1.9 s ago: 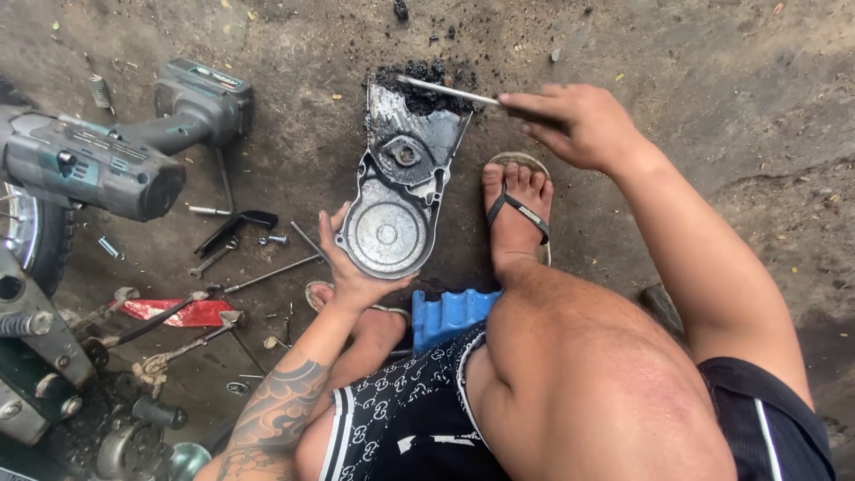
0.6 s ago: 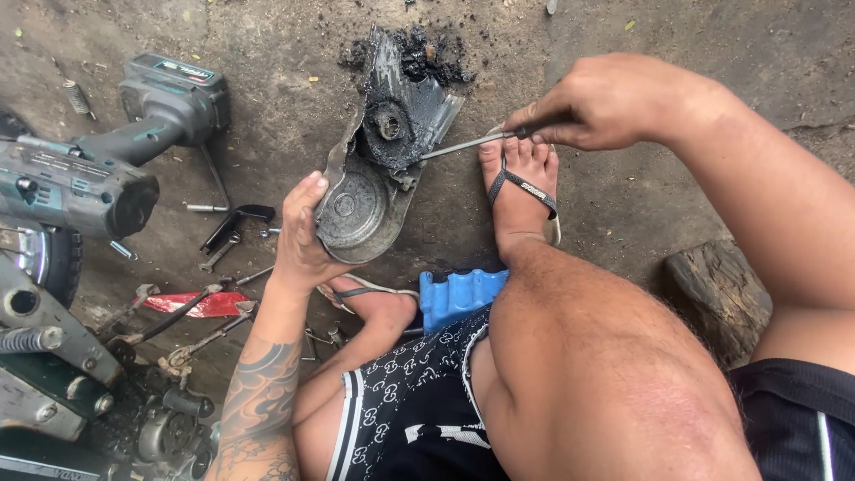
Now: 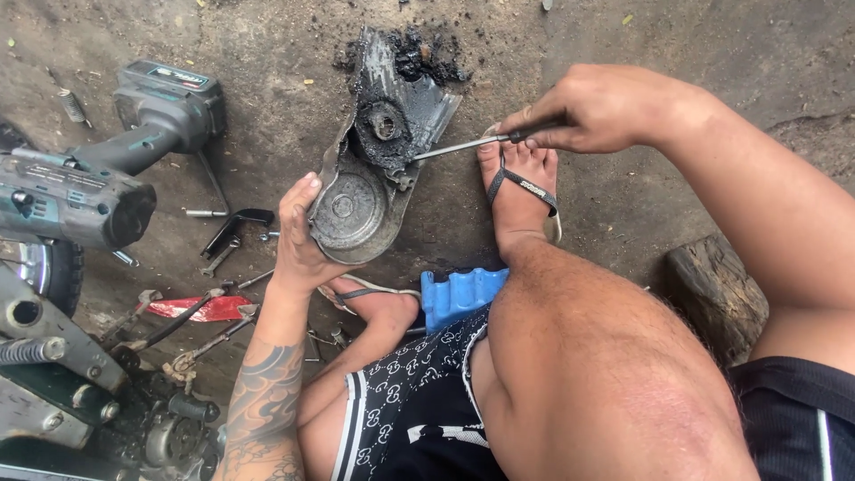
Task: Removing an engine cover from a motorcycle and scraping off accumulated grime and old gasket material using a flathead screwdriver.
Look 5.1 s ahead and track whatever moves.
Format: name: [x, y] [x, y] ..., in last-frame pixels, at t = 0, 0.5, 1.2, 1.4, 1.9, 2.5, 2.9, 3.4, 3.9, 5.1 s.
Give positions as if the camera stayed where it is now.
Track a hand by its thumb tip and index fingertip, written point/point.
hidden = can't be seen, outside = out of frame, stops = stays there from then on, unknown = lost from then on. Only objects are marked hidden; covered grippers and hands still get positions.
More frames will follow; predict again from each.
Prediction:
silver metal engine cover: [374, 152] [374, 153] [369, 149] [369, 148] [369, 146] [367, 145] [369, 146] [365, 145] [364, 145] [319, 185]
flathead screwdriver with black handle: [493, 139] [488, 153] [470, 149] [484, 161] [493, 141] [482, 139] [476, 135] [460, 152] [494, 91] [480, 137]
left hand: [378, 248]/[300, 210] [379, 256]/[284, 197] [386, 258]/[261, 196] [384, 257]/[264, 196] [376, 246]/[282, 196] [375, 252]/[279, 195] [375, 252]/[280, 194] [379, 253]/[259, 187] [381, 250]/[262, 204] [324, 281]/[210, 204]
right hand: [549, 145]/[509, 130] [523, 161]/[494, 148] [496, 177]/[477, 148] [515, 177]/[488, 158] [546, 154]/[508, 133] [535, 149]/[499, 128] [518, 143]/[491, 128] [491, 165]/[468, 149] [528, 133]/[506, 101] [512, 170]/[493, 135]

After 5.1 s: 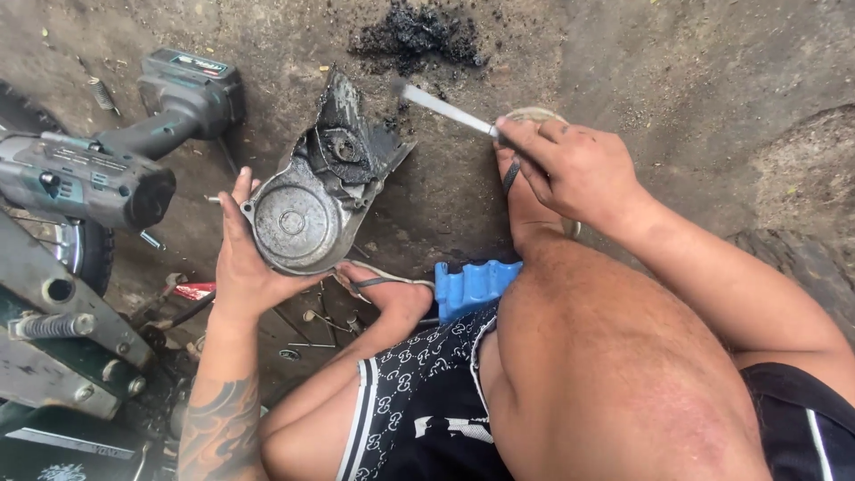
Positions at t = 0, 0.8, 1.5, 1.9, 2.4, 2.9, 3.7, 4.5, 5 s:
silver metal engine cover: [325, 178] [323, 181] [321, 179] [321, 180] [330, 189] [335, 186] stops
flathead screwdriver with black handle: [484, 127] [436, 157] [432, 147] [442, 165] [417, 186] [431, 176] [424, 169] [432, 171] [408, 164]
left hand: [332, 271]/[220, 196] [325, 269]/[232, 199] [323, 267]/[227, 199] [330, 272]/[223, 205] [346, 274]/[234, 219] [356, 276]/[242, 229] [368, 273]/[257, 245] [364, 269]/[258, 236] [357, 265]/[261, 233]
right hand: [517, 160]/[497, 125] [478, 156]/[444, 148] [460, 150]/[437, 138] [461, 169]/[442, 157] [445, 192]/[427, 176] [455, 187]/[435, 172] [444, 180]/[433, 167] [468, 171]/[434, 159] [450, 152]/[415, 149]

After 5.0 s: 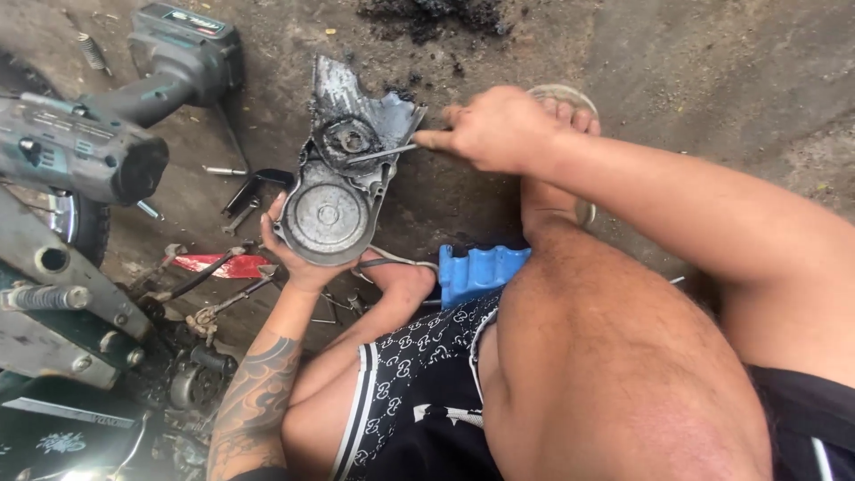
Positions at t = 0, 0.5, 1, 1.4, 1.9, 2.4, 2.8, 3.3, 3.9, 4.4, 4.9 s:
flathead screwdriver with black handle: [417, 146] [429, 137] [429, 165] [430, 167] [407, 178] [394, 182] [414, 173] [402, 184] [386, 192] [398, 165] [381, 180]
left hand: [361, 248]/[263, 214] [368, 247]/[271, 216] [372, 254]/[267, 220] [375, 255]/[270, 219] [381, 251]/[275, 220] [389, 245]/[281, 230] [381, 244]/[271, 224] [381, 255]/[272, 224] [390, 251]/[286, 231] [373, 256]/[264, 222] [385, 248]/[274, 225]
right hand: [462, 134]/[424, 130] [479, 128]/[436, 124] [453, 174]/[434, 158] [451, 176]/[434, 160] [422, 188]/[410, 173] [408, 193]/[401, 182] [431, 181]/[417, 166] [412, 187]/[407, 179] [401, 191]/[407, 214] [412, 174]/[429, 168] [388, 184]/[405, 198]

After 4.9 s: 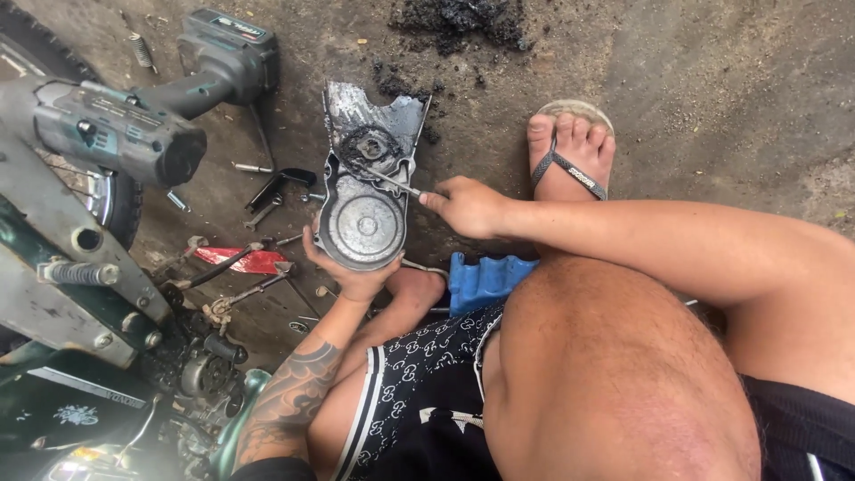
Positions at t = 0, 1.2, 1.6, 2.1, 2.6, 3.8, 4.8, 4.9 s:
silver metal engine cover: [370, 175] [376, 170] [333, 145] stops
flathead screwdriver with black handle: [414, 191] [425, 180] [431, 116] [437, 108] [451, 104] [409, 109] [434, 115] [436, 116]
left hand: [412, 255]/[311, 226] [412, 254]/[301, 219] [338, 242]/[225, 160] [335, 237]/[235, 158] [331, 237]/[238, 160] [336, 240]/[242, 169] [343, 244]/[238, 162] [344, 244]/[238, 162]
right hand: [422, 195]/[435, 210] [433, 183]/[453, 194] [461, 128]/[458, 102] [459, 116]/[455, 82] [472, 109]/[476, 78] [448, 112]/[418, 89] [458, 134]/[453, 111] [458, 135]/[453, 112]

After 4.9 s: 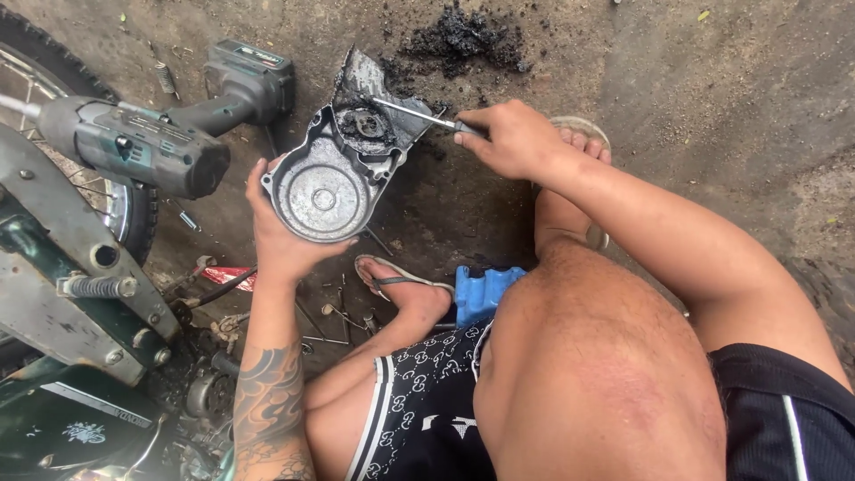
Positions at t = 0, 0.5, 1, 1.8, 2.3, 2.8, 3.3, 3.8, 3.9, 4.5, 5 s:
flathead screwdriver with black handle: [444, 123] [429, 130] [426, 131] [413, 120] [415, 121] [413, 125] [404, 133] [388, 129] [379, 124] [400, 131] [402, 130]
left hand: [356, 244]/[261, 164] [358, 244]/[261, 163] [359, 245]/[260, 171] [366, 240]/[260, 158] [364, 244]/[260, 165] [368, 244]/[262, 164] [366, 238]/[260, 153] [370, 236]/[263, 152] stops
right hand: [464, 139]/[459, 121] [441, 147]/[446, 135] [438, 144]/[439, 129] [422, 130]/[412, 116] [429, 139]/[426, 126] [427, 134]/[416, 119] [414, 135]/[406, 130] [398, 131]/[390, 125] [392, 130]/[385, 123] [409, 131]/[402, 126] [412, 130]/[407, 124]

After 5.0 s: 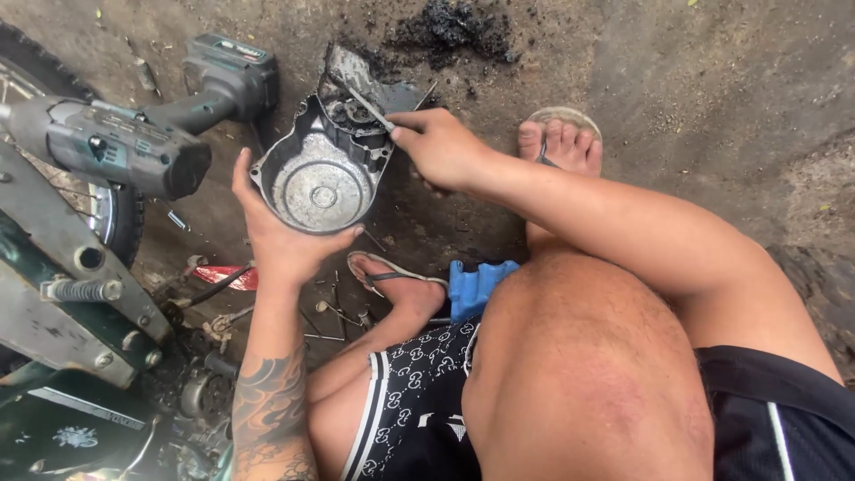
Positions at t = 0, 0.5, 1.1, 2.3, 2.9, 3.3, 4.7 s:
flathead screwdriver with black handle: [390, 127] [453, 132] [427, 116] [462, 120] [471, 148] [475, 145] [468, 171]
left hand: [362, 233]/[243, 146] [347, 236]/[246, 158] [352, 237]/[242, 153] [363, 239]/[259, 156] [366, 243]/[276, 174] [364, 235]/[287, 176] [367, 239]/[289, 184]
right hand: [400, 127]/[395, 121] [473, 140]/[457, 126] [453, 146]/[441, 120] [471, 129]/[475, 138] [475, 153]/[473, 153] [490, 151]/[491, 154] [478, 182]/[469, 162]

